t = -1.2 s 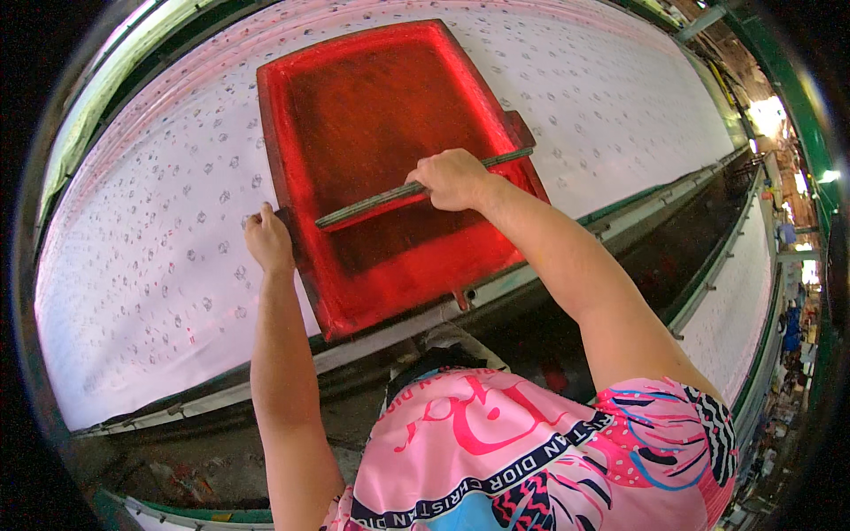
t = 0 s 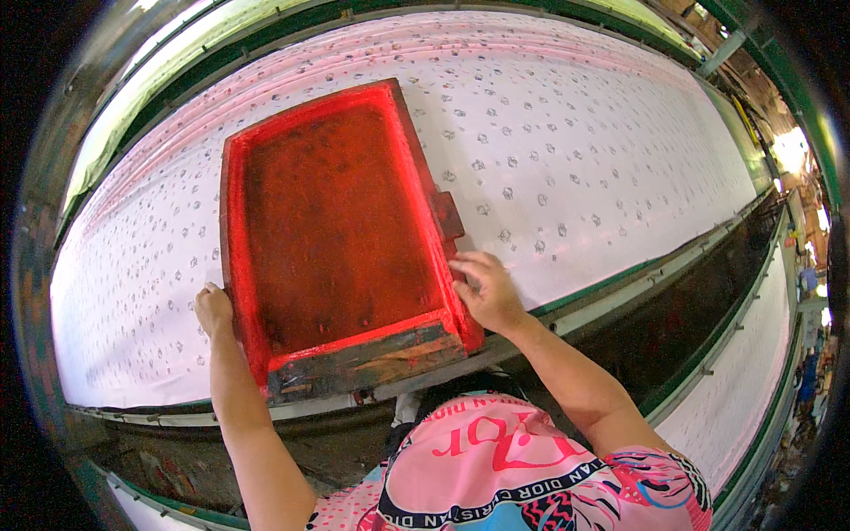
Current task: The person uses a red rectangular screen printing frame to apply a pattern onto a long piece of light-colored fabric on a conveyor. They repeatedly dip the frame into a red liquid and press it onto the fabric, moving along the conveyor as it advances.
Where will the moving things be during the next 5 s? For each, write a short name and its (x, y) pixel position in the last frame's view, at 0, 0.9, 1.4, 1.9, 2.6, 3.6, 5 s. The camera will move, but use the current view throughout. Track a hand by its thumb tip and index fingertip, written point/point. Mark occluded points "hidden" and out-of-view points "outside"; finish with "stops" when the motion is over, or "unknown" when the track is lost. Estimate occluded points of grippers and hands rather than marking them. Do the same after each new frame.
red screen printing frame: (339, 232) (336, 224) (459, 183) (582, 164) (609, 165) (593, 174) (586, 172)
dark wooden squeegee: (365, 360) (360, 365) (506, 300) (628, 256) (654, 253) (645, 250) (567, 93)
left hand: (209, 281)/(211, 292) (212, 292)/(215, 303) (283, 224)/(299, 241) (465, 190)/(471, 202) (522, 194)/(526, 205) (522, 187)/(516, 201) (519, 199)/(515, 213)
right hand: (455, 286)/(454, 261) (443, 221)/(440, 204) (559, 168)/(556, 163) (647, 167)/(641, 167) (668, 175)/(664, 174) (652, 253)/(641, 247) (565, 96)/(551, 90)

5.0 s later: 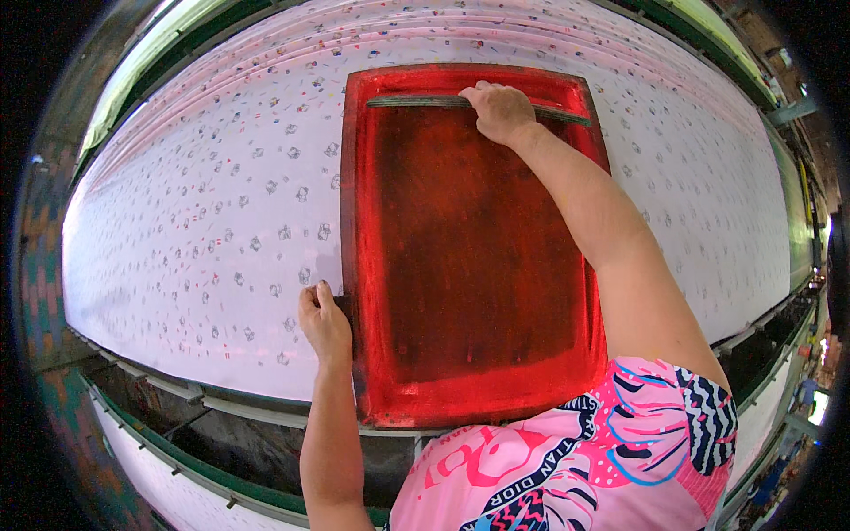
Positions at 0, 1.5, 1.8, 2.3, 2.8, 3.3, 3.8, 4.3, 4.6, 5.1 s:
red screen printing frame: (475, 239) (478, 254) (485, 257) (485, 239) (477, 229) (499, 244) (501, 243) (590, 233) (668, 235) (717, 240)
dark wooden squeegee: (481, 105) (507, 275) (504, 362) (497, 402) (521, 403) (511, 397) (510, 398) (606, 386) (683, 350) (725, 332)
left hand: (319, 283)/(326, 293) (324, 265)/(331, 268) (328, 258)/(334, 270) (329, 249)/(325, 256) (315, 273)/(309, 279) (309, 272)/(304, 277) (307, 274)/(306, 283) (369, 252)/(377, 270) (514, 232)/(515, 245) (644, 253)/(642, 260)
right hand: (485, 107)/(466, 96) (515, 281)/(497, 270) (511, 362)/(494, 348) (483, 420)/(489, 391) (599, 371)/(604, 354) (612, 291)/(614, 261) (626, 278)/(619, 260) (691, 255)/(686, 238) (728, 248)/(724, 236) (751, 255)/(747, 248)

